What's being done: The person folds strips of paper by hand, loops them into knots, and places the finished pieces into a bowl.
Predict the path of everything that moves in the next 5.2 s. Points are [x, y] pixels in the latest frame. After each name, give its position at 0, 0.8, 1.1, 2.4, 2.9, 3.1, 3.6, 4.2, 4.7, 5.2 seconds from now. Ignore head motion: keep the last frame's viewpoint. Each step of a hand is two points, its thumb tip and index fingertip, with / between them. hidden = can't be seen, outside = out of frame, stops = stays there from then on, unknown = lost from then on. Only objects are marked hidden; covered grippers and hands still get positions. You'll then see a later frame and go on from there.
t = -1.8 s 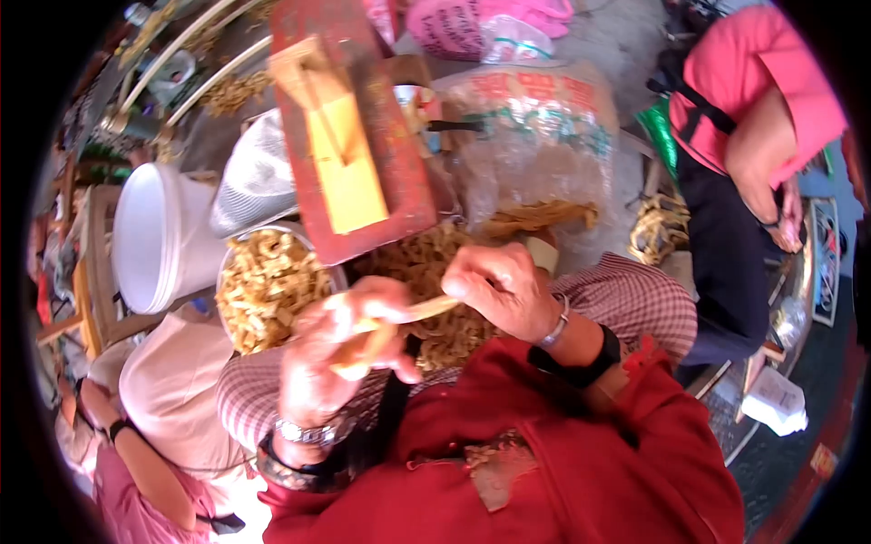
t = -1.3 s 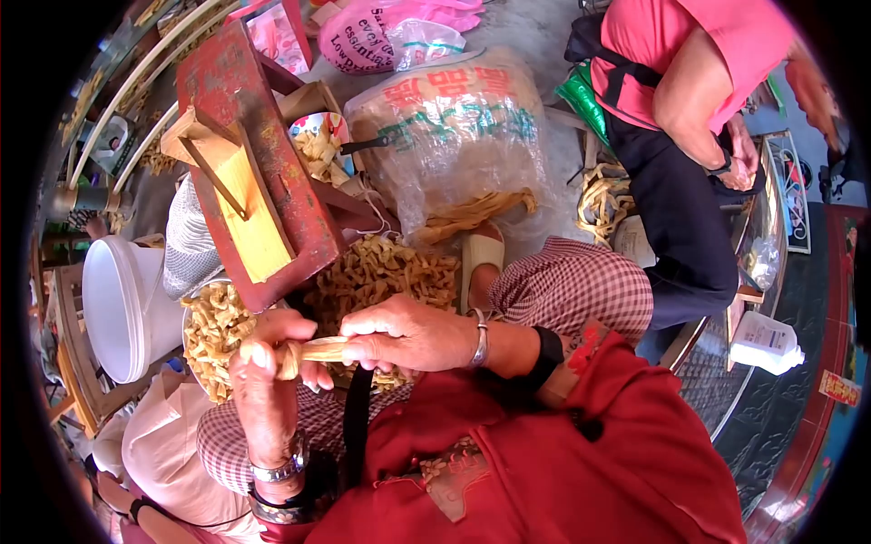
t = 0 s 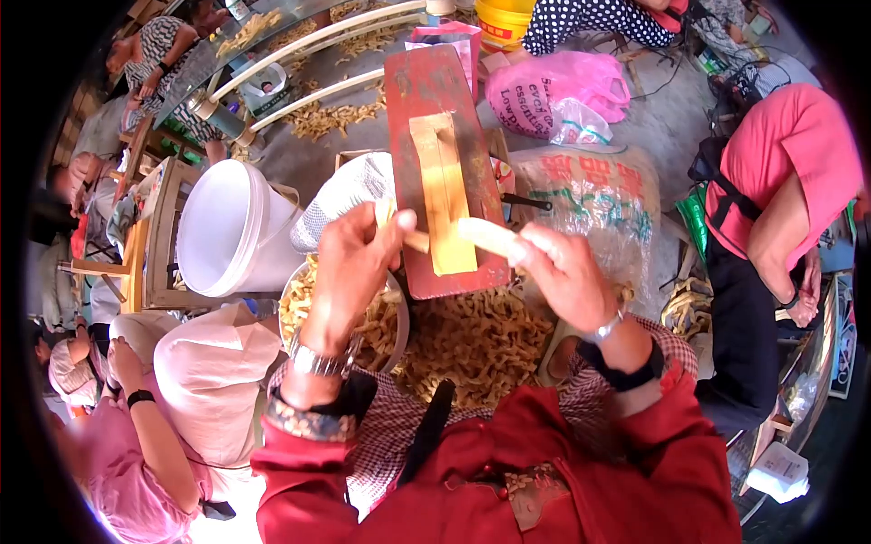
pale yellow paper strip: [490, 238] [448, 393] [444, 403] [475, 453] [476, 407] [467, 396] [445, 391] [455, 189] [421, 417] [453, 398]
left hand: [412, 217]/[404, 236] [443, 381]/[450, 376] [429, 422]/[438, 414] [450, 422]/[501, 428] [377, 390]/[434, 403] [434, 387]/[452, 375] [406, 366]/[407, 367] [415, 176]/[419, 189] [444, 361]/[448, 361] [453, 377]/[464, 374]
right hand: [517, 244]/[519, 258] [462, 433]/[462, 425] [457, 413]/[451, 407] [513, 429]/[496, 391] [533, 405]/[532, 397] [509, 407]/[505, 399] [485, 404]/[493, 407] [489, 190]/[507, 192] [445, 426]/[466, 421] [468, 423]/[477, 416]

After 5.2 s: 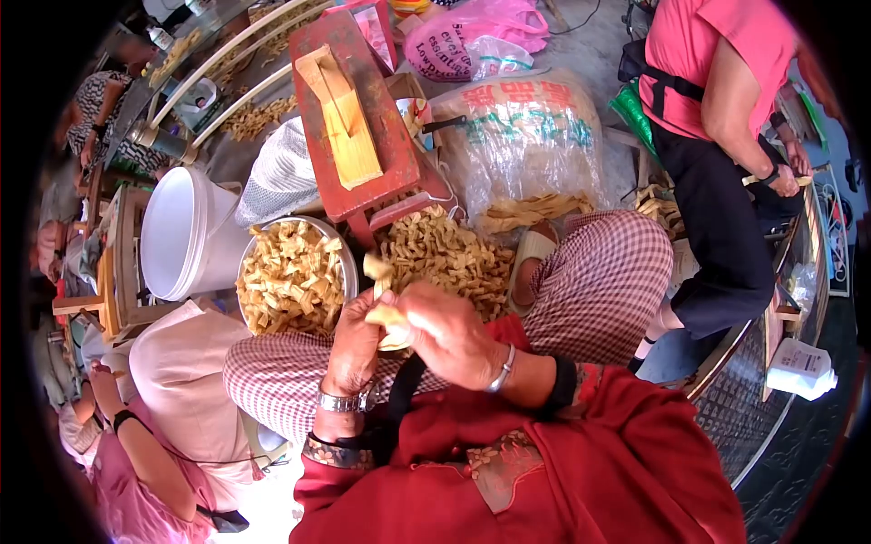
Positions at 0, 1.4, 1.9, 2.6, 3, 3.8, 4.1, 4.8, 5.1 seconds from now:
pale yellow paper strip: [385, 310] [435, 374] [425, 365] [406, 322] [400, 317] [336, 135] [361, 113] [374, 366] [374, 319]
left hand: [388, 294]/[401, 291] [454, 373]/[433, 318] [392, 337]/[443, 330] [324, 313]/[378, 313] [375, 308]/[394, 315] [293, 137]/[305, 137] [311, 116]/[319, 127] [378, 294]/[410, 303] [361, 298]/[377, 304]
right hand: [395, 325]/[406, 319] [442, 346]/[425, 337] [444, 327]/[423, 305] [459, 315]/[457, 310] [434, 325]/[429, 313] [386, 120]/[401, 118] [390, 106]/[399, 107] [380, 364]/[383, 357] [386, 343]/[374, 351]

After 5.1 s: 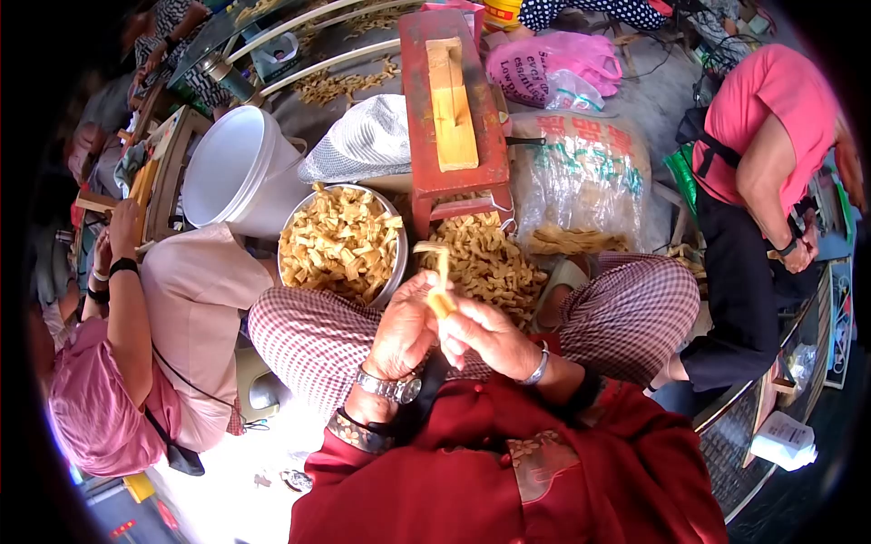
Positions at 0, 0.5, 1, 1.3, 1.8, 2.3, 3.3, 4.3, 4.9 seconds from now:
pale yellow paper strip: [440, 292] [438, 309] [460, 319] [442, 305] [449, 325] [447, 317] [461, 312] [440, 308] [417, 311]
left hand: [428, 271]/[442, 280] [441, 295]/[450, 289] [447, 308]/[443, 304] [443, 298]/[435, 291] [440, 332]/[445, 295] [438, 301]/[443, 297] [454, 310]/[462, 288] [413, 281]/[457, 283] [450, 302]/[448, 304]
right hand: [451, 315]/[432, 322] [449, 298]/[444, 286] [455, 306]/[457, 298] [448, 299]/[451, 288] [461, 312]/[454, 302] [461, 299]/[457, 314] [479, 282]/[464, 301] [472, 304]/[462, 302] [461, 323]/[470, 318]

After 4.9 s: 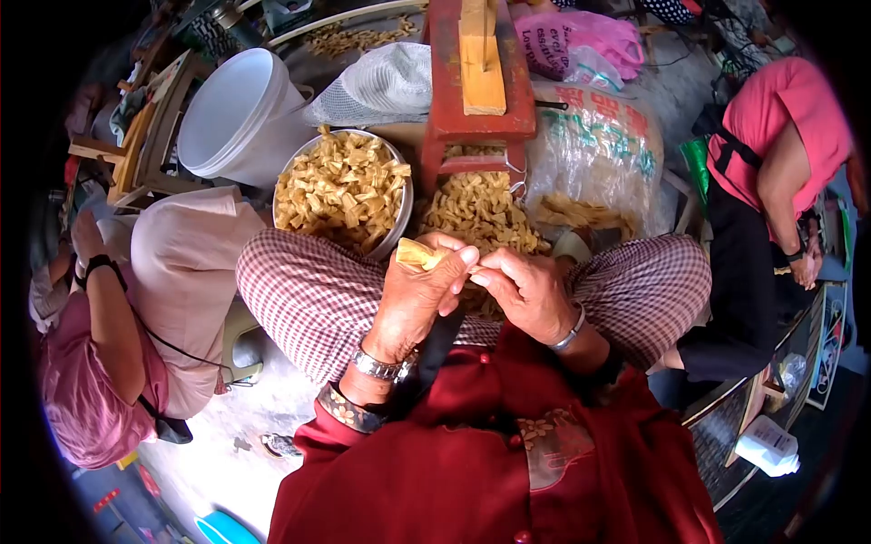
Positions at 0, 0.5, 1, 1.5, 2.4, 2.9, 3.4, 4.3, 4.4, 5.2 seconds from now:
pale yellow paper strip: [429, 258] [453, 269] [467, 310] [476, 321] [491, 264] [484, 259] [492, 252] [493, 267] [493, 268] [488, 259]
left hand: [468, 249]/[464, 252] [424, 246]/[422, 242] [454, 245]/[479, 238] [472, 315]/[502, 307] [498, 262]/[487, 232] [473, 237]/[481, 241] [495, 252]/[496, 248] [496, 275]/[500, 259] [491, 277]/[495, 256] [491, 260]/[489, 241]
right hand: [476, 275]/[485, 271] [500, 289]/[515, 287] [514, 308]/[521, 298] [507, 301]/[497, 283] [494, 272]/[494, 269] [498, 265]/[507, 257] [505, 254]/[511, 244] [500, 268]/[499, 250] [493, 268]/[494, 255] [499, 273]/[502, 247]

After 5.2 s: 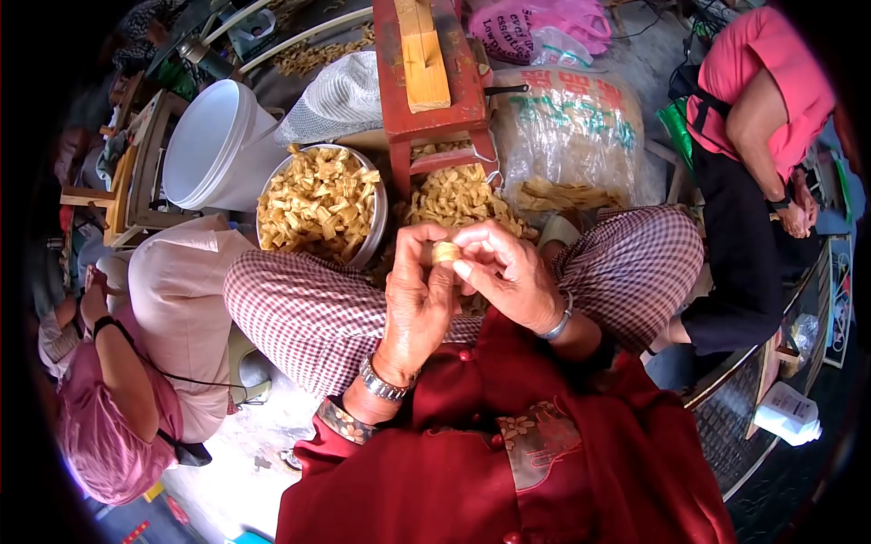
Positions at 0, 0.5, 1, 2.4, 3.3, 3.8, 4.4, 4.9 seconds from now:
pale yellow paper strip: [445, 253] [446, 271] [469, 258] [470, 252] [465, 241] [477, 235] [467, 225] [464, 231]
left hand: [449, 253]/[444, 234] [450, 263]/[440, 255] [460, 265]/[466, 249] [443, 249]/[443, 255] [461, 233]/[456, 241] [458, 236]/[447, 240] [416, 193]/[447, 226] [427, 203]/[450, 224]
right hand: [458, 266]/[458, 239] [470, 252]/[455, 240] [483, 243]/[479, 246] [488, 222]/[501, 255] [474, 226]/[472, 234] [498, 222]/[497, 221] [550, 166]/[480, 205] [487, 213]/[481, 216]

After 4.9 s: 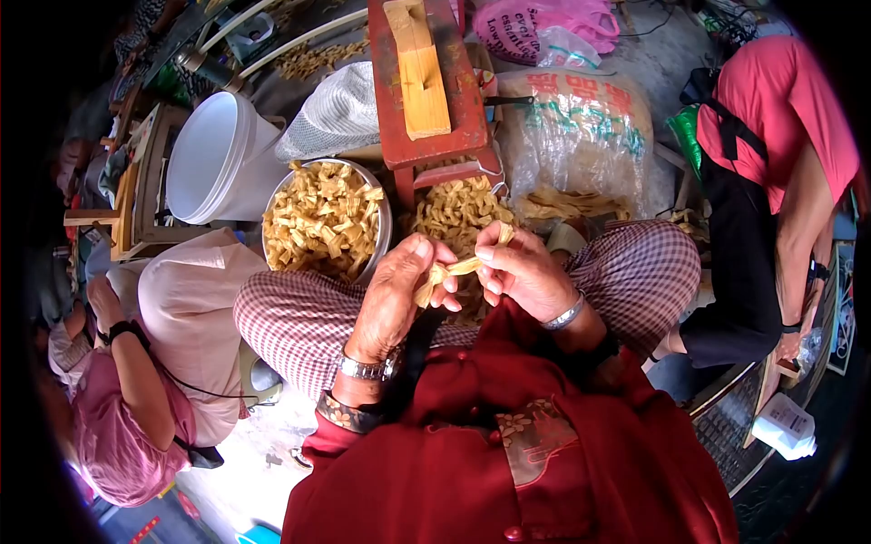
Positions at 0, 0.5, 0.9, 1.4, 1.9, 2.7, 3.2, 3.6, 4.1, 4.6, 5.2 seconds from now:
pale yellow paper strip: [463, 267] [462, 259] [455, 202] [420, 63] [413, 43] [420, 47] [435, 62] [451, 149] hidden hidden hidden
left hand: [425, 241]/[449, 260] [434, 259]/[430, 260] [423, 198]/[422, 201] [393, 65]/[392, 63] [367, 14]/[389, 41] [399, 40]/[395, 42] [372, 38]/[390, 61] [379, 96]/[403, 145] [352, 141]/[374, 170] [344, 135]/[373, 160] [392, 144]/[403, 161]
right hand: [485, 247]/[480, 249] [491, 239]/[486, 243] [501, 164]/[477, 187] [441, 54]/[443, 55] [439, 26]/[437, 37] [440, 27]/[443, 40] [441, 46]/[446, 65] [453, 120]/[457, 148] [512, 160]/[514, 174] [566, 190]/[566, 200] [547, 214]/[539, 208]

